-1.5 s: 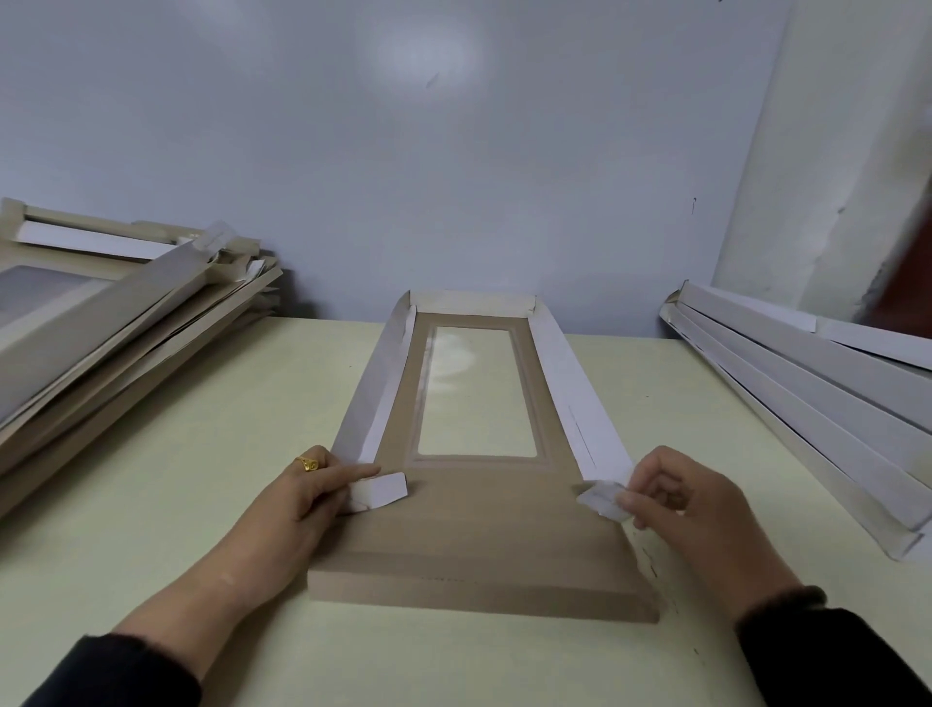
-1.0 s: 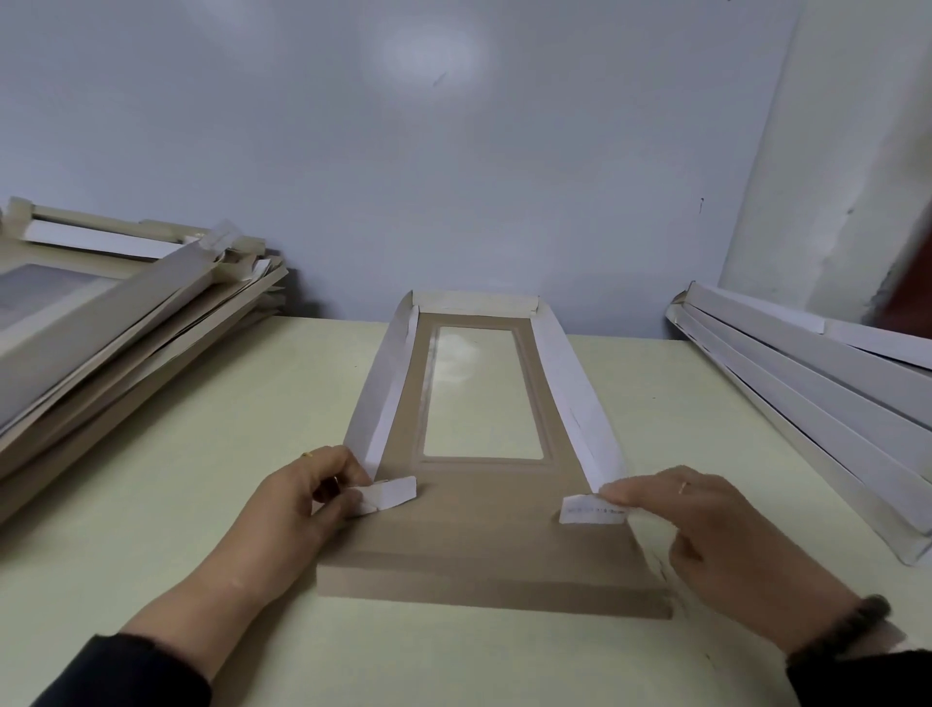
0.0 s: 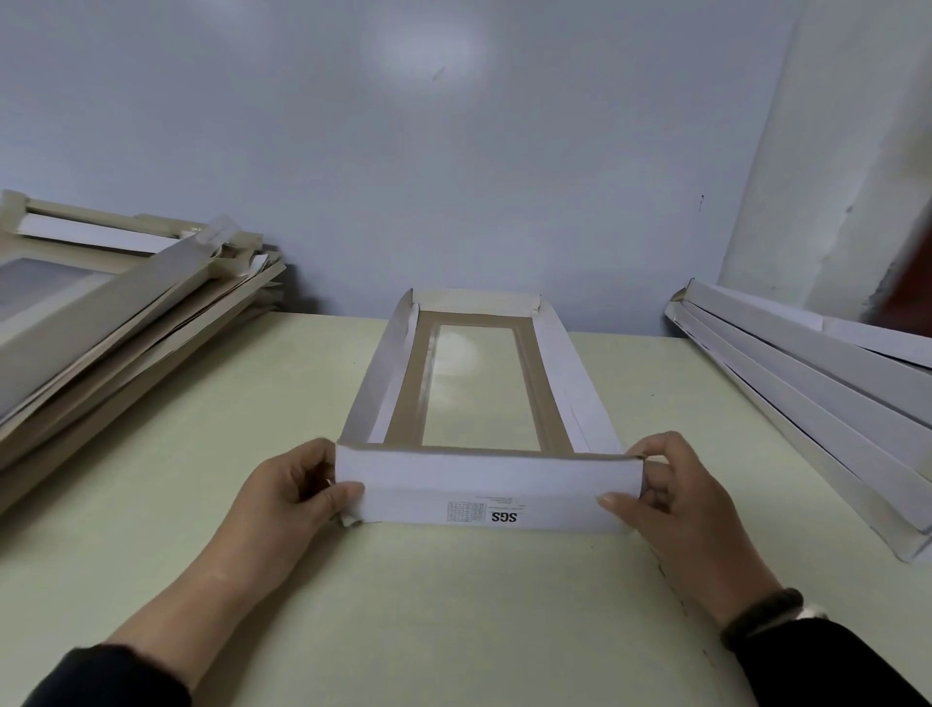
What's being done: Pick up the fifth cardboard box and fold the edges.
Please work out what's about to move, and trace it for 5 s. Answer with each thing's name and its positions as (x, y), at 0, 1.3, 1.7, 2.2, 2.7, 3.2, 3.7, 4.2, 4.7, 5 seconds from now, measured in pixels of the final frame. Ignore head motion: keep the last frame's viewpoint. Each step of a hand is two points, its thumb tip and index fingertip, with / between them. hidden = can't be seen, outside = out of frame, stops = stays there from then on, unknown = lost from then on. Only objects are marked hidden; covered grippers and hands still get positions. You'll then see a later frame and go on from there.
white and brown windowed cardboard box: (481, 401) (483, 404) (479, 410) (472, 411) (478, 412) (474, 411) (481, 398) (491, 395) (508, 397) (492, 397)
left hand: (349, 485)/(350, 487) (388, 507)/(370, 516) (480, 535)/(439, 555) (505, 525)/(493, 518) (508, 526)/(479, 539) (492, 542)/(462, 567) (461, 514)/(429, 519) (413, 475)/(374, 511) (497, 522)/(523, 507) (510, 540)/(567, 499)
right hand: (597, 495)/(627, 471) (582, 522)/(615, 525) (517, 537)/(540, 564) (555, 485)/(523, 506) (516, 567)/(555, 540) (506, 568)/(528, 557) (569, 506)/(592, 533) (599, 480)/(612, 518) (493, 562)/(525, 544) (509, 568)/(543, 549)

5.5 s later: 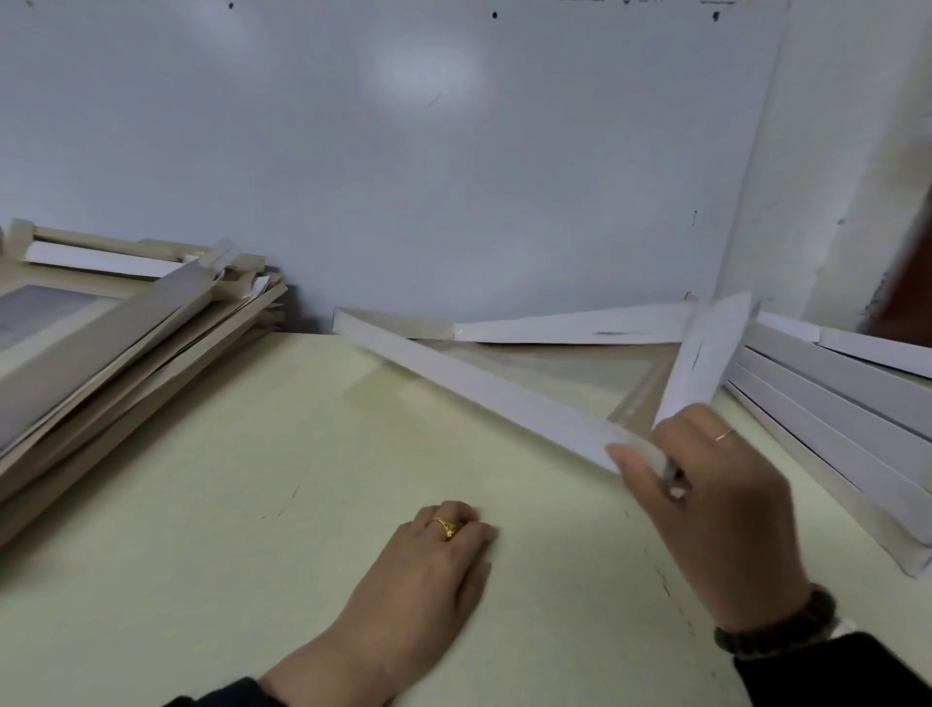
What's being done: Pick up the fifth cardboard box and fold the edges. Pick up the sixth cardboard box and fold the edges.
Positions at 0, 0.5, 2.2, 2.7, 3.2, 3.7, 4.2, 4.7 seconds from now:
white and brown windowed cardboard box: (561, 376) hidden (859, 337) stops
white and brown windowed cardboard box: (36, 318) (36, 318) hidden hidden hidden (496, 432) stops

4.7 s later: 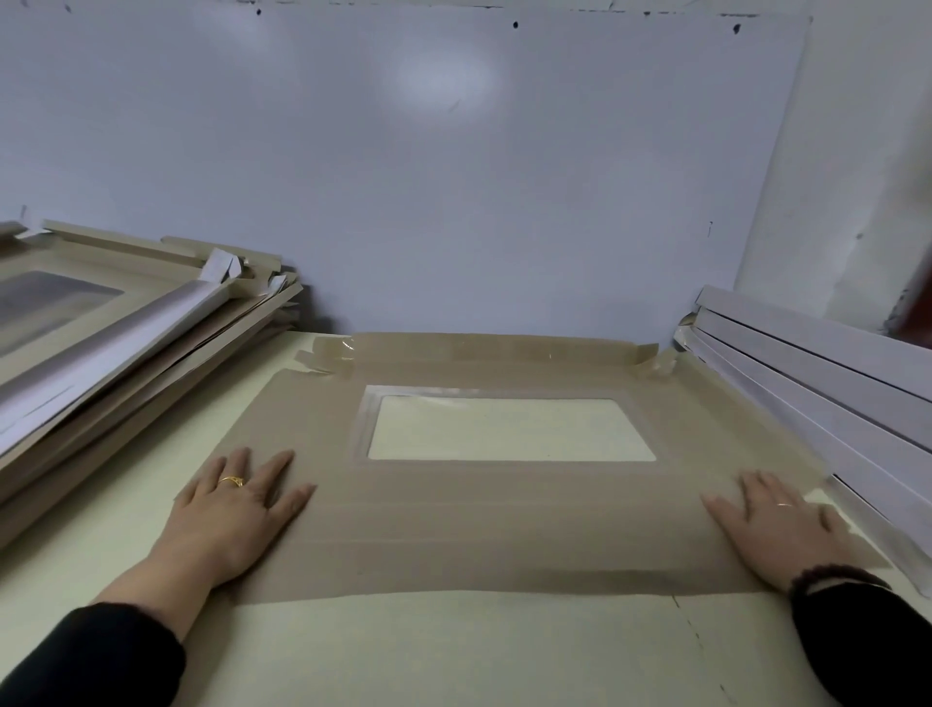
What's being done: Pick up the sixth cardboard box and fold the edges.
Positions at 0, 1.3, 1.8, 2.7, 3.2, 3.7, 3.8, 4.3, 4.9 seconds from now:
white and brown windowed cardboard box: (505, 430) (488, 442) (484, 441) (484, 442) (483, 446) stops
left hand: (305, 476)/(289, 434) (406, 509)/(378, 547) (434, 498)/(414, 499) (296, 476)/(285, 437) (289, 507)/(330, 477) (410, 545)/(424, 491) (392, 542)/(407, 499) (276, 493)/(235, 523) (320, 477)/(324, 452)
right hand: (705, 489)/(735, 463) (610, 549)/(642, 550) (587, 512)/(578, 484) (708, 512)/(712, 468) (772, 524)/(737, 479) (614, 561)/(603, 520) (625, 552)/(619, 536) (717, 518)/(747, 553) (707, 512)/(710, 498)

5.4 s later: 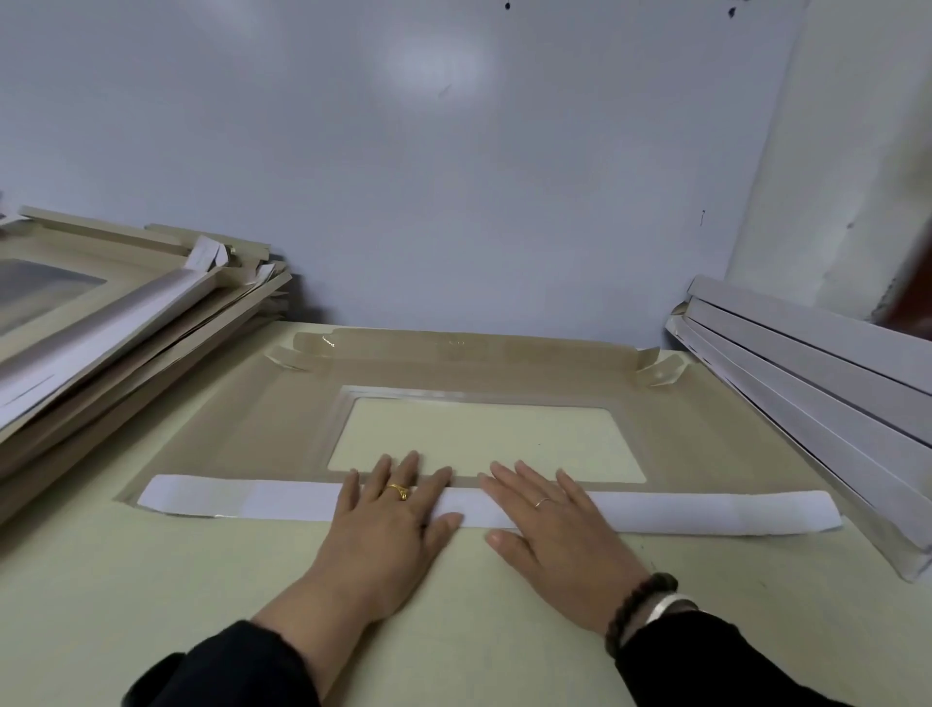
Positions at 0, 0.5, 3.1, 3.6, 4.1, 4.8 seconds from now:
white and brown windowed cardboard box: (485, 440) (485, 440) (393, 529) (470, 422) stops
left hand: (452, 499)/(445, 448) (316, 468)/(308, 433) unknown
right hand: (487, 515)/(474, 456) (663, 492)/(662, 453) (625, 550)/(596, 538) (546, 569)/(538, 544) (484, 556)/(469, 488) (709, 540)/(684, 507)

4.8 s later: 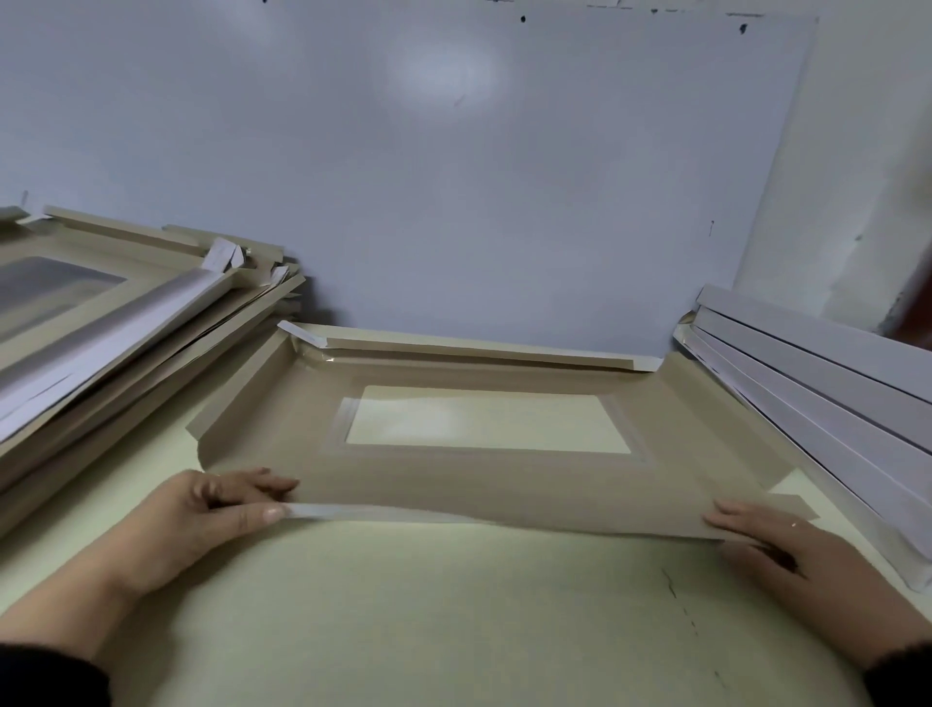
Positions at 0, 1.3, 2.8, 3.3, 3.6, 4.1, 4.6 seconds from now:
white and brown windowed cardboard box: (484, 420) (487, 440) (483, 443) (483, 444) (483, 442) (483, 441) (465, 433)
left hand: (293, 532)/(296, 520) (461, 547)/(477, 489) (279, 468)/(241, 478) (486, 510)/(475, 447) (399, 488)/(395, 445) (294, 464)/(284, 433) (469, 540)/(494, 509)
right hand: (718, 546)/(693, 513) (532, 549)/(510, 492) (699, 503)/(712, 479) (483, 518)/(476, 456) (576, 504)/(567, 458) (680, 510)/(692, 517) (607, 520)/(579, 505)

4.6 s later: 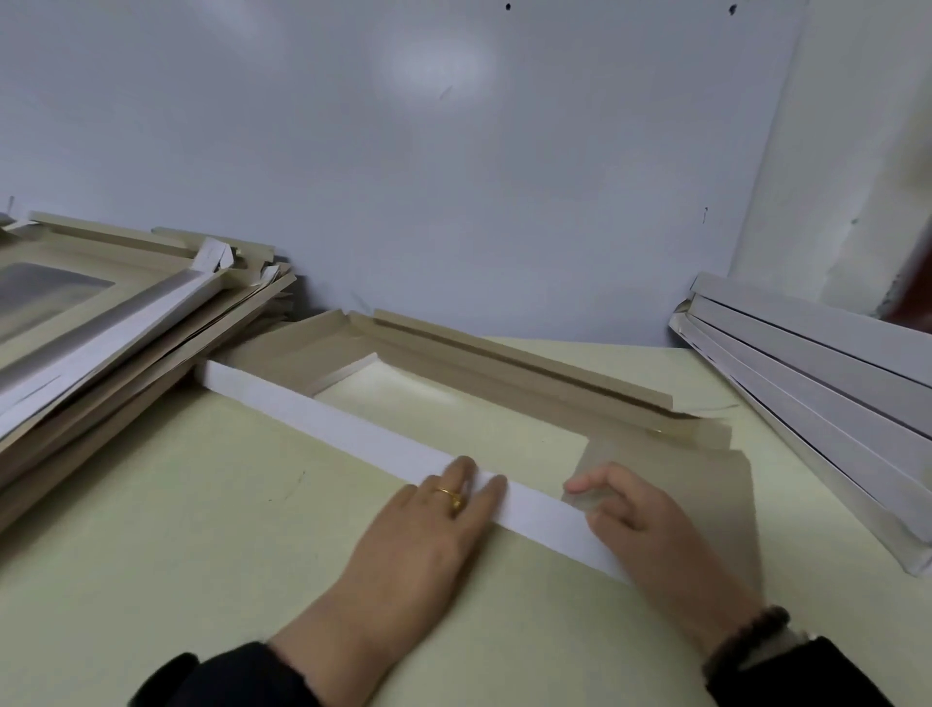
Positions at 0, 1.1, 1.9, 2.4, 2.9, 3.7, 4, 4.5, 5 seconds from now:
white and brown windowed cardboard box: (454, 429) (490, 405) (493, 403) (490, 406) stops
left hand: (459, 536)/(486, 504) (328, 456)/(382, 410) (415, 538)/(432, 561) (408, 513)/(434, 478) (510, 578)/(519, 515) (424, 504)/(437, 508) (516, 529)/(489, 457) (484, 520)/(471, 459) (474, 527)/(477, 521)
right hand: (599, 512)/(571, 498) (553, 548)/(536, 624) (592, 571)/(576, 578) (586, 525)/(605, 539) (503, 578)/(489, 497) (580, 518)/(596, 552) (574, 520)/(557, 512) (524, 517)/(524, 459) (502, 551)/(541, 542)

